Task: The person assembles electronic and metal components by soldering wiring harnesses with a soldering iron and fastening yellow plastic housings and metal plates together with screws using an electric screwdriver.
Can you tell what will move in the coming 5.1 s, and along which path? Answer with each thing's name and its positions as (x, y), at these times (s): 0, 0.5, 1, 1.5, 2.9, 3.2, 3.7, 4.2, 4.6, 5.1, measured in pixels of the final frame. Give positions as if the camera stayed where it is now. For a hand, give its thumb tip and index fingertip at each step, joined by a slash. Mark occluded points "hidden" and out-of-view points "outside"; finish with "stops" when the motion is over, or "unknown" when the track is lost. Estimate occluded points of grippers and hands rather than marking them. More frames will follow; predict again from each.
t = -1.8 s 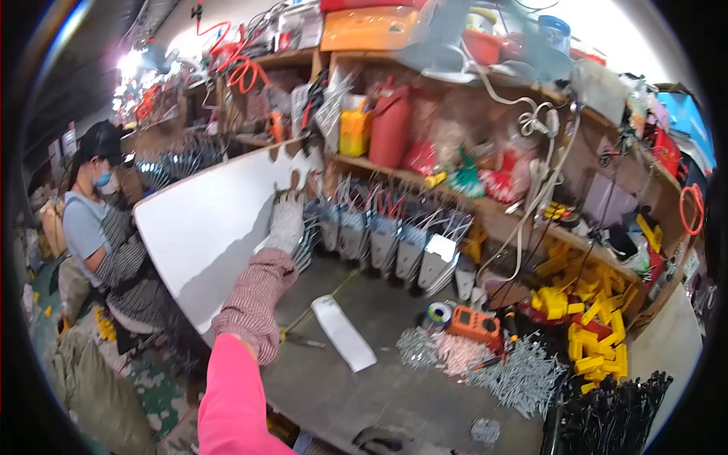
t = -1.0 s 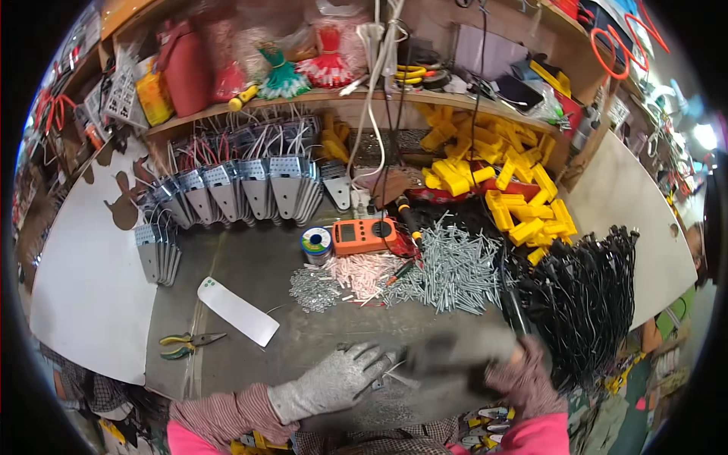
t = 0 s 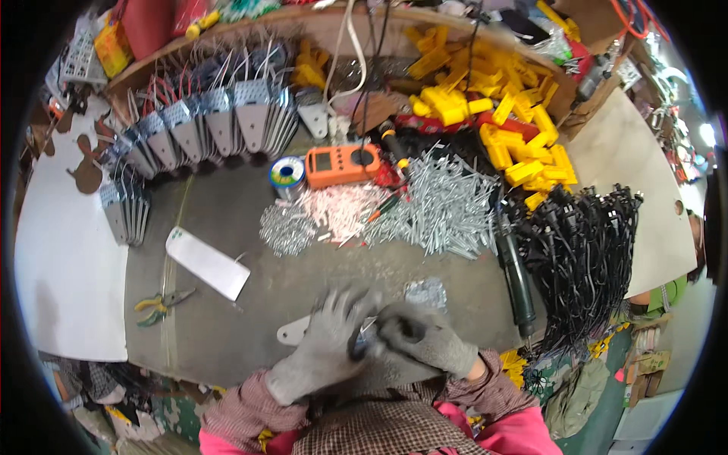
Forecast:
tapered metal heating plate with wires: (307, 330) (308, 348) (328, 351) (351, 354) (351, 354) (351, 354) (316, 351) (307, 345) (291, 343) (303, 344)
yellow plastic handle housing: hidden (435, 98) (402, 313) (402, 313) (397, 331) (404, 322) (409, 304) (375, 320) (364, 316) (384, 311)
dark green electric screwdriver: (514, 279) (514, 279) (514, 279) (514, 279) (514, 279) (514, 279) (514, 279) (514, 279) (514, 279) (555, 250)
small black plastic spacer: (384, 331) (360, 333) (358, 335) (355, 337) (355, 337) (355, 337) (356, 333) (355, 337) hidden hidden
left hand: (381, 339)/(376, 310) (372, 349)/(366, 320) (367, 337)/(370, 302) (424, 254)/(434, 250) (422, 304)/(422, 292) (383, 321)/(403, 303) (358, 357)/(354, 299) (357, 355)/(353, 313) (361, 354)/(348, 312) (368, 349)/(357, 307)
right hand: (390, 333)/(386, 318) (441, 115)/(454, 94) (475, 255)/(484, 245) (475, 263)/(475, 252) (423, 338)/(417, 328) (409, 338)/(413, 332) (425, 330)/(427, 311) (400, 342)/(398, 310) (425, 300)/(431, 274) (555, 260)/(549, 228)

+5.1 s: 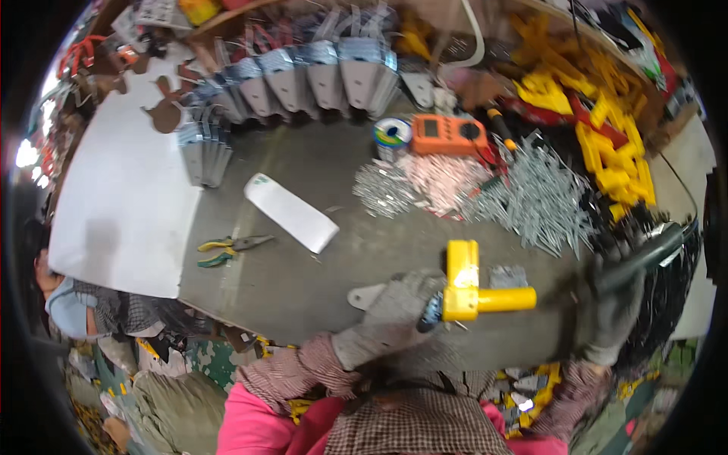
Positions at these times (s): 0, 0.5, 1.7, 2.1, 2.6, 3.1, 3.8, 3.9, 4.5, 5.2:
yellow plastic handle housing: (471, 288) (462, 294) (460, 294) (460, 296) (464, 296) (459, 296) (462, 300) stops
dark green electric screwdriver: (635, 262) (562, 285) (554, 279) (557, 286) stops
left hand: (442, 325)/(444, 280) (436, 329)/(441, 285) (417, 305)/(412, 292) (420, 311)/(417, 294) (416, 309)/(427, 283) (418, 306)/(415, 290) (420, 309)/(414, 298) (420, 310)/(415, 297) (413, 307)/(421, 293) (417, 310)/(423, 293)
right hand: (629, 275)/(629, 242) (600, 274)/(593, 260) (593, 269)/(584, 251) (597, 280)/(592, 250) (597, 282)/(594, 244) (597, 282)/(590, 256) stops

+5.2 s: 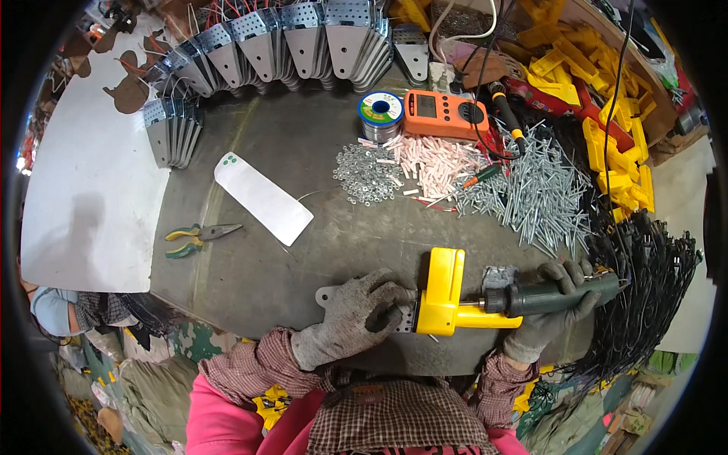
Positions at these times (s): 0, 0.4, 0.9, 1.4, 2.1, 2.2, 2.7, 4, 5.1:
tapered metal heating plate with wires: (366, 305) (369, 305) (365, 293) (362, 292) (351, 297) (357, 292) (345, 296) (366, 296) (359, 299)
yellow plastic handle housing: (449, 300) (450, 299) (440, 285) (442, 284) (424, 286) (433, 283) (419, 289) (447, 285) (435, 292)
dark green electric screwdriver: (552, 296) (555, 296) (551, 315) (549, 311) (537, 311) (543, 311) (539, 313) (547, 307) (540, 317)
small black plastic spacer: hidden hidden (408, 295) (410, 295) (397, 297) (395, 297) (386, 299) (416, 299) hidden
left hand: (402, 312)/(409, 295) (402, 312)/(410, 293) (341, 202)/(336, 192) (401, 327)/(395, 319) (389, 329)/(389, 319) (391, 328)/(394, 317) (389, 331)/(389, 317) (393, 331)/(402, 316) (391, 333)/(397, 321)
right hand: (596, 294)/(589, 270) (598, 299)/(595, 273) (593, 329)/(596, 298) (595, 317)/(590, 295) (585, 318)/(574, 298) (592, 319)/(582, 293) (589, 318)/(583, 286) (592, 313)/(587, 287) (582, 319)/(572, 300)

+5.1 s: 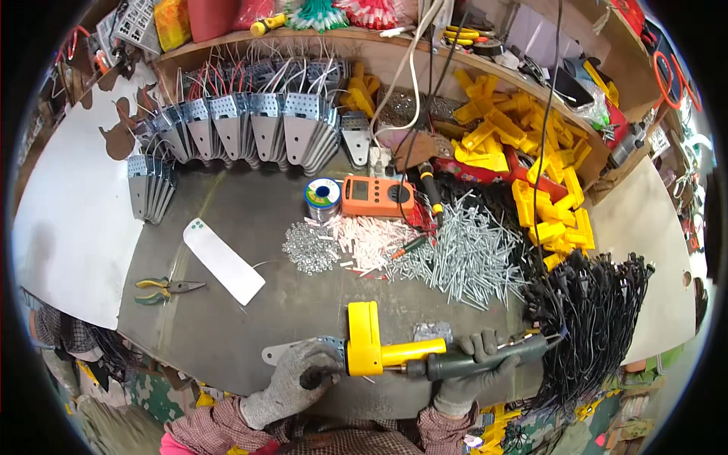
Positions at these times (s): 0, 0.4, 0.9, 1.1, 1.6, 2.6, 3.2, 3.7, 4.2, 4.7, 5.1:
tapered metal heating plate with wires: (305, 353) (313, 348) (322, 345) (342, 337) (310, 318) (296, 354) (303, 358) stops
yellow plastic handle housing: (373, 346) (375, 340) (372, 357) (394, 350) (364, 337) (356, 367) stops
dark green electric screwdriver: (478, 359) (508, 332) (521, 320) stops
black bundled power cord: hidden hidden hidden hidden (591, 319) (488, 291) (502, 259) (487, 267) (469, 262) stops
left hand: (334, 380)/(337, 369) (336, 372)/(332, 342) (341, 284)/(335, 270) (345, 251)/(339, 241) (338, 249)/(337, 234) (308, 339)/(315, 334) (313, 344)/(320, 337) (326, 335)/(332, 324) (365, 301)/(367, 290) (353, 298)/(356, 290) (348, 303)/(355, 292)
right hand: (517, 353)/(504, 339) (523, 322)/(514, 305) (406, 376)/(398, 355) (425, 360)/(408, 346) (588, 312)/(595, 310) (486, 277)/(498, 285) (501, 223)/(504, 213) (461, 366)/(461, 359) (385, 296)/(383, 294) (386, 314)/(386, 309) (387, 312)/(386, 307)

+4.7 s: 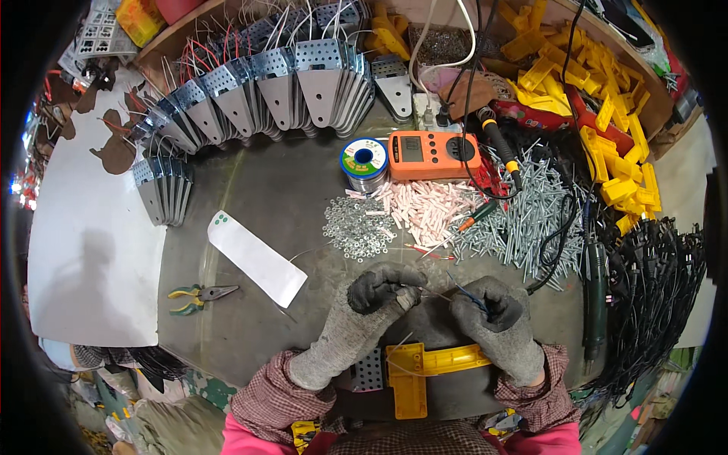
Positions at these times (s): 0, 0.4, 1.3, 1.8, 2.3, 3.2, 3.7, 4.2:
black bundled power cord: (553, 248) (553, 246) (576, 226) (565, 255) (557, 252) stops
left hand: (417, 295)/(419, 281) (410, 299)/(418, 284) (385, 244)/(390, 228) (398, 277)/(401, 267) (400, 294)/(408, 282) (409, 308)/(417, 290) (422, 314)/(421, 295) (364, 313)/(357, 295)
right hand: (456, 308)/(456, 301) (458, 306)/(456, 297) (532, 259)/(519, 250) (446, 303)/(442, 304) (446, 308)/(444, 312) (443, 312)/(441, 311) (437, 307)/(429, 286) (452, 318)/(445, 308)

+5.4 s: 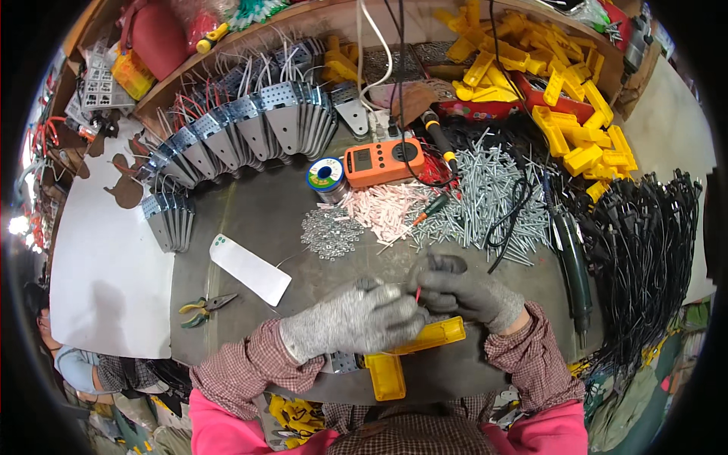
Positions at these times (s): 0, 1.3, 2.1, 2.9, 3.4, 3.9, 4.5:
tapered metal heating plate with wires: (339, 362) (339, 362) (317, 349) (319, 347) (318, 346) (324, 343) (324, 343)
black bundled power cord: (506, 225) (479, 244) (471, 250) (480, 243) (474, 245) (486, 238) (489, 238)
left hand: (388, 325)/(417, 312) (335, 325)/(335, 315) (382, 362)/(373, 348) (388, 368)/(386, 357) (383, 367)/(378, 351) (398, 348)/(397, 334) (394, 319)/(391, 306)
right hand: (424, 268)/(417, 284) (400, 353)/(401, 341) (382, 325)/(376, 305) (423, 363)/(419, 346) (401, 344)/(399, 330) (407, 300)/(411, 308) (413, 287)/(410, 296)

